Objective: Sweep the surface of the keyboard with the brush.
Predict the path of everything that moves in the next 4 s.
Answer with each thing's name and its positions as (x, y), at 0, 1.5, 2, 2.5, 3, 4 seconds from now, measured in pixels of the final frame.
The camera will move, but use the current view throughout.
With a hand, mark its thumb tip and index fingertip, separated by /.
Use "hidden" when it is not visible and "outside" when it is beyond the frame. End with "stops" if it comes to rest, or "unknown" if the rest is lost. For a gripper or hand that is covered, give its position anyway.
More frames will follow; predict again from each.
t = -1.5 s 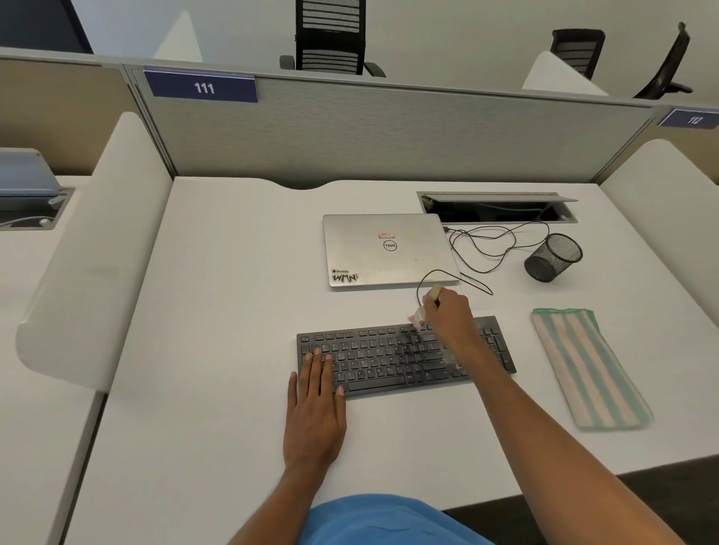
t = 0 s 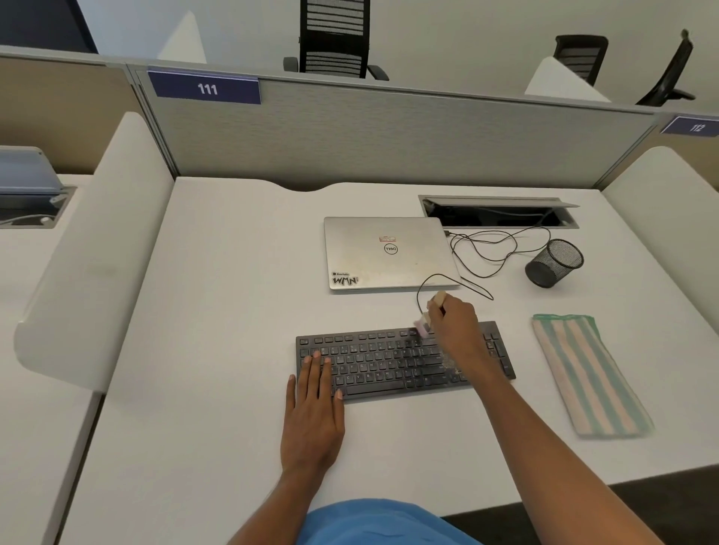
small wooden-handled brush: (429, 315) (431, 337) (437, 329) (438, 333) (420, 336) (403, 335)
right hand: (438, 303)/(436, 321) (436, 320)/(437, 339) (448, 316)/(445, 335) (448, 319)/(444, 337) (429, 324)/(427, 342) (415, 328)/(414, 338)

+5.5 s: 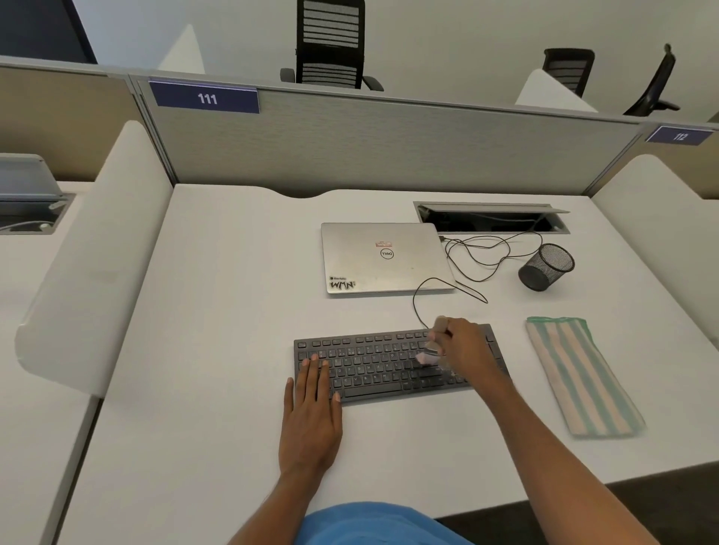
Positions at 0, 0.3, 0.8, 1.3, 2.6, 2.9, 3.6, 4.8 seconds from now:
small wooden-handled brush: (433, 343) (396, 345) (429, 343) (436, 351) (419, 349) (428, 353) (421, 352) (436, 360)
right hand: (438, 337)/(440, 349) (403, 342)/(400, 351) (433, 334)/(424, 341) (438, 340)/(433, 351) (428, 339)/(427, 359) (433, 336)/(434, 357) (426, 340)/(426, 358) (441, 353)/(441, 368)

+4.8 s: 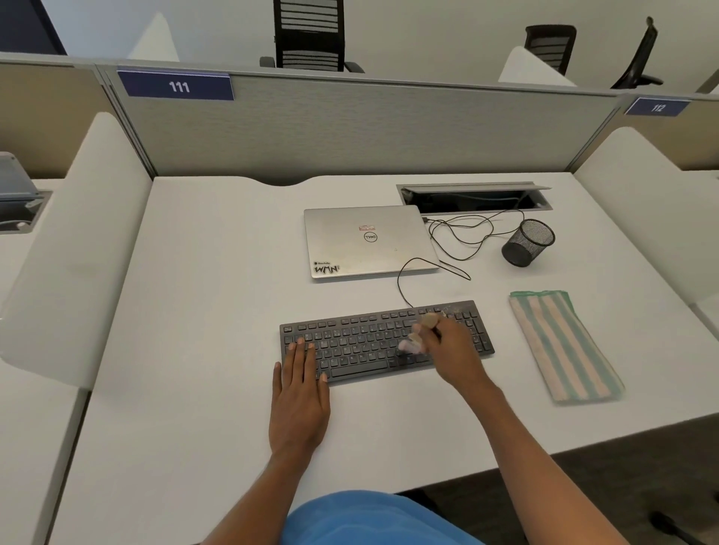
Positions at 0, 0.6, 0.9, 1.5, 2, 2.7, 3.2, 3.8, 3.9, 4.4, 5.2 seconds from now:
small wooden-handled brush: (418, 335) (436, 338) (405, 350) (414, 356) (447, 353) (434, 333) (431, 325) (427, 312) (416, 307) (430, 289) (427, 300)
right hand: (422, 328)/(423, 343) (440, 329)/(435, 336) (412, 348)/(411, 359) (416, 352)/(414, 362) (451, 347)/(444, 354) (439, 327)/(432, 335) (440, 321)/(434, 332) (433, 303)/(427, 313) (415, 301)/(411, 311) (435, 278)/(431, 289) (434, 290)/(431, 305)

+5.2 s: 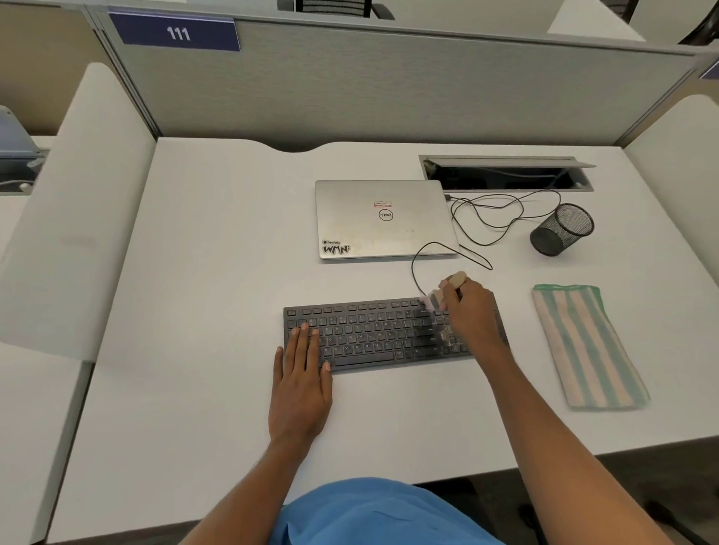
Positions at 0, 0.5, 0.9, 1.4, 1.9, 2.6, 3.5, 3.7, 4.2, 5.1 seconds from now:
small wooden-handled brush: (442, 293) (446, 297) (454, 334) (453, 343) (454, 340) (456, 346) (454, 276) (438, 271) (451, 277) (447, 294)
right hand: (450, 283)/(445, 299) (457, 287)/(454, 306) (461, 315)/(462, 335) (459, 335)/(461, 358) (463, 334)/(461, 358) (464, 332)/(466, 354) (463, 264)/(453, 272) (436, 264)/(436, 277) (454, 269)/(451, 277) (455, 285)/(450, 291)

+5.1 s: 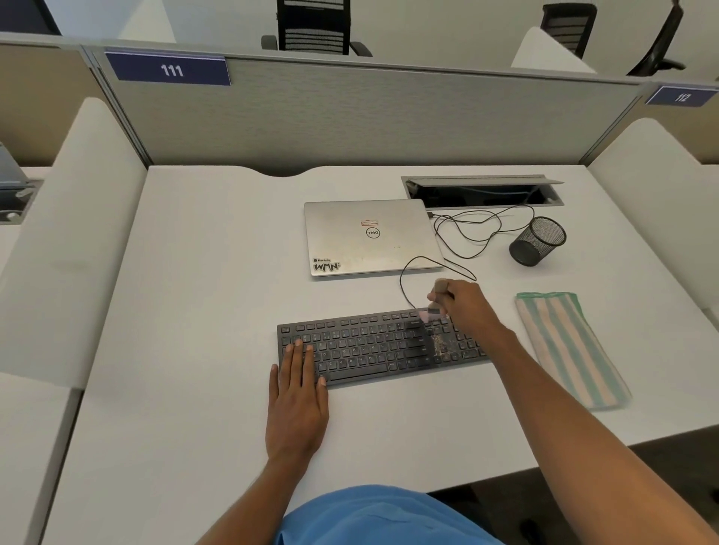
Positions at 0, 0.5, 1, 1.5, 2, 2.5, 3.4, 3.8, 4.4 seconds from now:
right hand: (442, 294)/(438, 301) (435, 285)/(437, 304) (441, 289)/(444, 308) (433, 292)/(435, 309) (434, 293)/(436, 312) (435, 295)/(439, 310) (442, 302)/(442, 314) (440, 306)/(446, 319) (432, 292)/(436, 312)

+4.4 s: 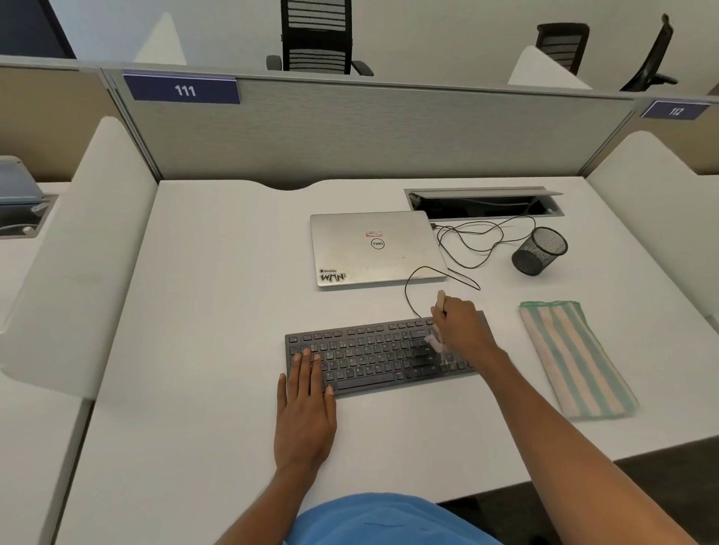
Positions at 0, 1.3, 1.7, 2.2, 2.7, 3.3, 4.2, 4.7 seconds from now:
small wooden-handled brush: (437, 323) (446, 309) (441, 306) (441, 308) (440, 326) (453, 320) (448, 299) (453, 303)
right hand: (438, 301)/(442, 321) (446, 298)/(449, 316) (446, 292)/(450, 314) (444, 299)/(450, 318) (442, 315)/(449, 334) (457, 311)/(454, 322) (456, 290)/(451, 301) (458, 292)/(456, 308)

